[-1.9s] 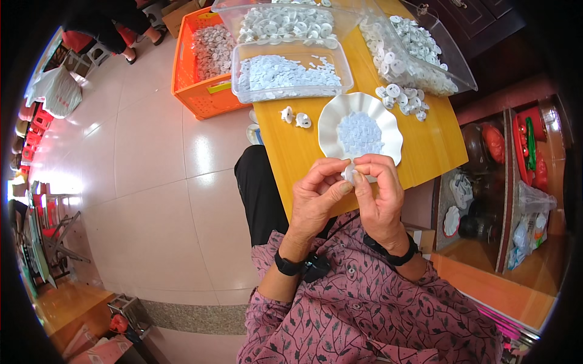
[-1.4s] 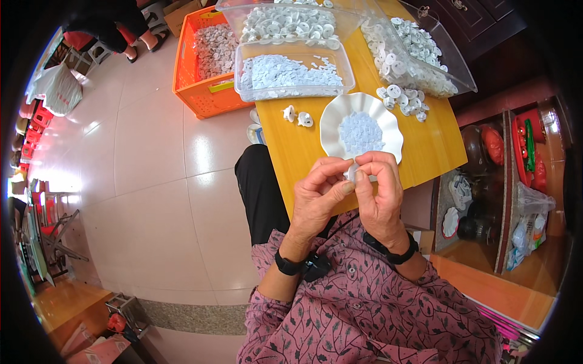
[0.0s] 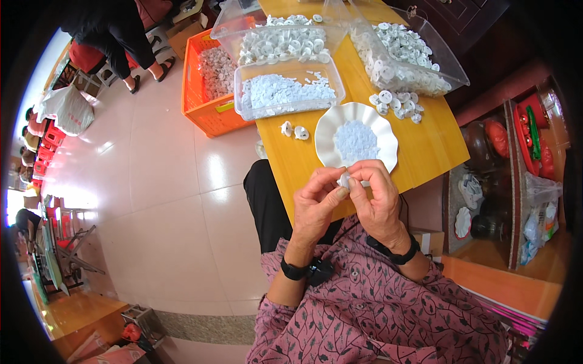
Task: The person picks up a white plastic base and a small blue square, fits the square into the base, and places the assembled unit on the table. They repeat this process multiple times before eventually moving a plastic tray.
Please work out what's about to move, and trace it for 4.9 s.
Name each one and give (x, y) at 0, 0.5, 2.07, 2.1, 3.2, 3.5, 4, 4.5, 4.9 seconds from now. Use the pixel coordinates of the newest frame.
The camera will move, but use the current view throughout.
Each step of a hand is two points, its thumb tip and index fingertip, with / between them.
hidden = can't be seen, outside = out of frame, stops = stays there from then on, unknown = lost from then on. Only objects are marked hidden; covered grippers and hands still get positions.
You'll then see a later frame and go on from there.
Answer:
white plastic base: (344, 180) (344, 181) hidden hidden (299, 150) stops
white plastic base: (287, 129) (287, 129) (287, 129) (287, 122) (298, 118) stops
white plastic base: (302, 133) (302, 133) (301, 133) (301, 133) (342, 169) (337, 173) (332, 172) stops
left hand: (345, 191)/(343, 171) (345, 192)/(342, 171) (295, 134)/(290, 128) (295, 133)/(290, 127) (337, 179)/(334, 163) (333, 183)/(330, 162) (332, 180)/(327, 162) (337, 181)/(332, 164) (337, 184)/(331, 166)
right hand: (353, 179)/(357, 176) (353, 180)/(355, 178) (344, 183)/(344, 180) (344, 183)/(345, 180) (349, 169)/(345, 161) (345, 172)/(344, 168) (344, 175)/(345, 168) (344, 172)/(348, 172) (342, 173)/(346, 173)

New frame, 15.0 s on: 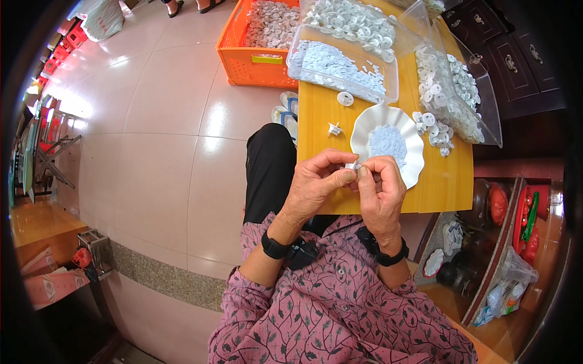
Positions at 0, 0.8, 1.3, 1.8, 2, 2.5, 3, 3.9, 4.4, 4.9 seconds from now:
white plastic base: (335, 129) (335, 129) (335, 129) (335, 129) (335, 129) (335, 129) (335, 129) (340, 146) (331, 112) (339, 106)
white plastic base: (353, 166) (353, 168) (349, 166) (351, 166) (353, 166) (345, 153) (320, 107) (336, 94) stops
white plastic base: hidden hidden hidden hidden hidden hidden hidden (437, 156) (430, 170) (404, 178)
left hand: (352, 174)/(354, 159) (353, 177)/(353, 161) (349, 175)/(350, 158) (346, 171)/(347, 155) (347, 172)/(348, 155) (327, 156)/(328, 142) (312, 110)/(308, 99) (331, 158)/(332, 131) (324, 116)/(323, 105) (374, 182)/(380, 166)
right hand: (362, 169)/(366, 170) (360, 172)/(367, 174) (357, 169)/(362, 171) (356, 172)/(360, 172) (357, 169)/(362, 171) (357, 170)/(362, 169) (419, 172)/(424, 172) (438, 158)/(440, 154) (432, 172)/(432, 166) (411, 181)/(406, 173)

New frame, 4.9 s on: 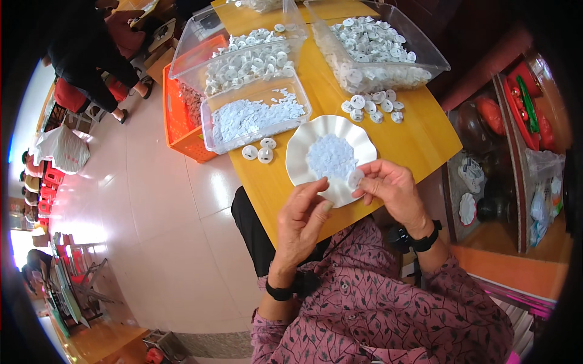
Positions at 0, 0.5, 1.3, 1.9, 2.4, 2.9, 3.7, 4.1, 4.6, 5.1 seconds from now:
white plastic base: (356, 179) (332, 197) (308, 193) (310, 193) (309, 193) (311, 193) (331, 197) stops
small blue square: hidden hidden hidden hidden (368, 177) (372, 181) (343, 191) (338, 191) (336, 194) hidden
left hand: (326, 202)/(325, 185) (329, 208)/(326, 186) (304, 202)/(302, 180) (306, 203)/(304, 180) (306, 202)/(303, 180) (307, 203)/(305, 181) (323, 206)/(324, 183) (330, 208)/(325, 185) (334, 210)/(328, 187) (336, 213)/(327, 190)
right hand: (363, 179)/(357, 172) (341, 198)/(340, 194) (370, 172)/(365, 167) (378, 186)/(363, 172) (378, 189)/(368, 180) (377, 188)/(376, 183) (351, 194)/(345, 191) (343, 195)/(343, 194) (340, 197)/(343, 194) (339, 198)/(340, 195)

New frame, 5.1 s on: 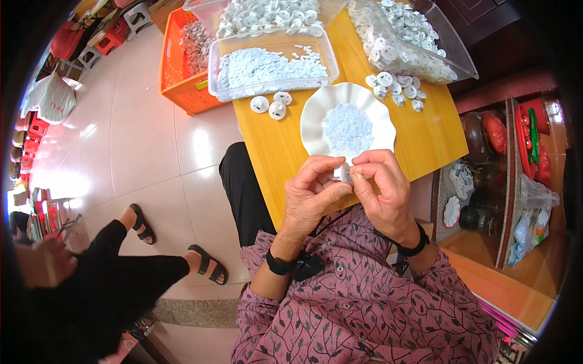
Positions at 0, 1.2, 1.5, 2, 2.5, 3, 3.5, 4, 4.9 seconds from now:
white plastic base: (343, 173) (337, 174) (335, 169) (319, 151) hidden hidden hidden hidden hidden
white plastic base: (399, 99) (399, 99) (399, 99) (399, 99) (399, 99) (398, 102) (405, 127) (361, 180) (323, 174)
left hand: (348, 189)/(341, 162) (344, 184)/(337, 163) (340, 183)/(336, 160) (320, 160)/(318, 143) outside (339, 133)/(342, 124) (348, 168)/(348, 157) (360, 189)/(362, 169) (324, 173)/(325, 163)
right hand: (356, 173)/(359, 170) (349, 174)/(352, 170) (351, 170)/(352, 164) (352, 172)/(349, 161) (395, 148)/(394, 143) (408, 114)/(401, 100) (407, 125)/(411, 122) (372, 176)/(366, 176) (385, 174)/(379, 167)

